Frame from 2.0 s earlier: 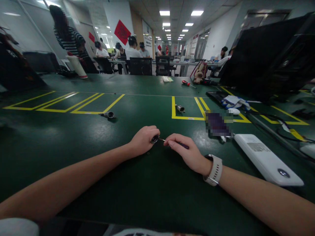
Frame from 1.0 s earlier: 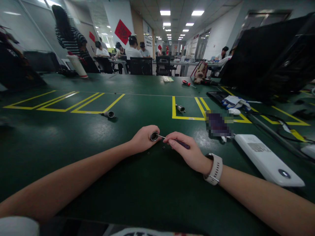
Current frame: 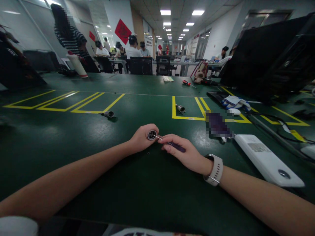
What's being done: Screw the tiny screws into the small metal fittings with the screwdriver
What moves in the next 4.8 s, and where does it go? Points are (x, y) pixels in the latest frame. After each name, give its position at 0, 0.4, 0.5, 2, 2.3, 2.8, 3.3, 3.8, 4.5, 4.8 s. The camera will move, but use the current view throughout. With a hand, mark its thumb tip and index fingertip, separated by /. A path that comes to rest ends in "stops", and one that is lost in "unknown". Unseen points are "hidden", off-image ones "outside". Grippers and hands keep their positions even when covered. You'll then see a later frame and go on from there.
purple-handled screwdriver: (171, 144) (174, 144) (175, 144) (173, 140) (173, 140) (168, 139) (174, 132) (173, 132) stops
small metal fitting: (151, 134) (153, 137) (153, 137) (150, 134) (152, 137) (153, 136) (157, 140) hidden hidden hidden
left hand: (159, 137)/(155, 138) (162, 139)/(157, 139) (162, 139)/(157, 139) (160, 136)/(154, 137) (161, 138)/(155, 139) (159, 137)/(155, 138) (164, 146)/(164, 140) (159, 144)/(157, 146) (99, 126)/(98, 128) (100, 126)/(99, 128)
right hand: (166, 148)/(159, 143) (168, 145)/(162, 148) (169, 143)/(163, 147) (169, 143)/(161, 143) (170, 142)/(162, 143) (176, 136)/(171, 142) (181, 131)/(178, 134) (180, 130)/(178, 134) (179, 131)/(176, 135) (178, 131)/(175, 136)

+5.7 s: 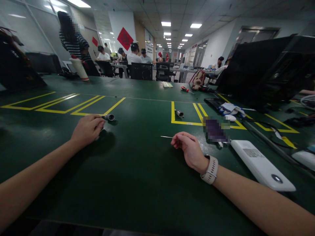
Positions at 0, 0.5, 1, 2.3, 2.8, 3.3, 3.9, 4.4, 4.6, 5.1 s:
purple-handled screwdriver: (171, 138) (171, 137) (175, 134) (179, 134) (179, 149) (177, 160) (175, 150) (176, 148) (173, 156) (168, 154)
small metal fitting: (180, 114) (180, 114) (183, 112) hidden (148, 130) (149, 132) (154, 136) (154, 136) (153, 135) (151, 134)
tiny dark screw: hidden hidden hidden hidden (162, 161) (159, 158) (154, 151) (160, 156) (159, 151) hidden
left hand: (104, 123)/(104, 123) (140, 118)/(141, 115) (189, 115)/(186, 112) (167, 152)/(164, 155) (152, 138)/(154, 130) (153, 140)/(156, 129) (156, 141)/(158, 129) (157, 141)/(158, 130) (157, 140)/(157, 129) (156, 139)/(156, 128)
right hand: (177, 135)/(174, 139) (177, 135)/(174, 139) (180, 133)/(178, 137) (184, 126)/(177, 131) (172, 139)/(175, 151) (165, 153)/(170, 166) (168, 146)/(166, 155) (167, 146)/(168, 158) (165, 151)/(167, 161) (162, 154)/(158, 154)

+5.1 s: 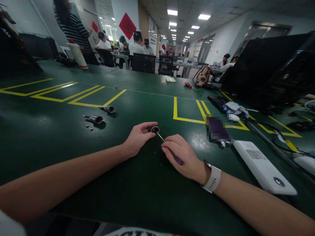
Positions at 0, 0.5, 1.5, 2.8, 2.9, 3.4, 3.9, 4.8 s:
purple-handled screwdriver: (171, 151) (169, 151) (177, 144) (173, 147) (173, 147) (172, 148) (171, 149) (177, 151)
right hand: (164, 150)/(160, 150) (161, 152)/(158, 147) (167, 142)/(164, 149) (165, 148)/(162, 148) (164, 148)/(161, 147) (163, 148)/(160, 147) (163, 149)/(159, 148) (169, 138)/(174, 157)

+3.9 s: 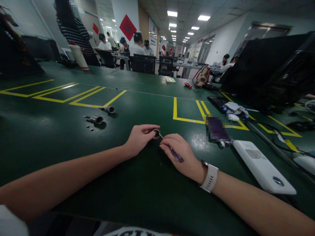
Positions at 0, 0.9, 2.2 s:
purple-handled screwdriver: (171, 149) (176, 151) (177, 143)
tiny dark screw: (161, 165) (161, 165) (160, 143)
left hand: (159, 133)/(161, 127) (158, 132)/(154, 124) (159, 135)/(157, 125)
right hand: (163, 148)/(159, 147) (169, 138)/(174, 157) (166, 140)/(163, 146)

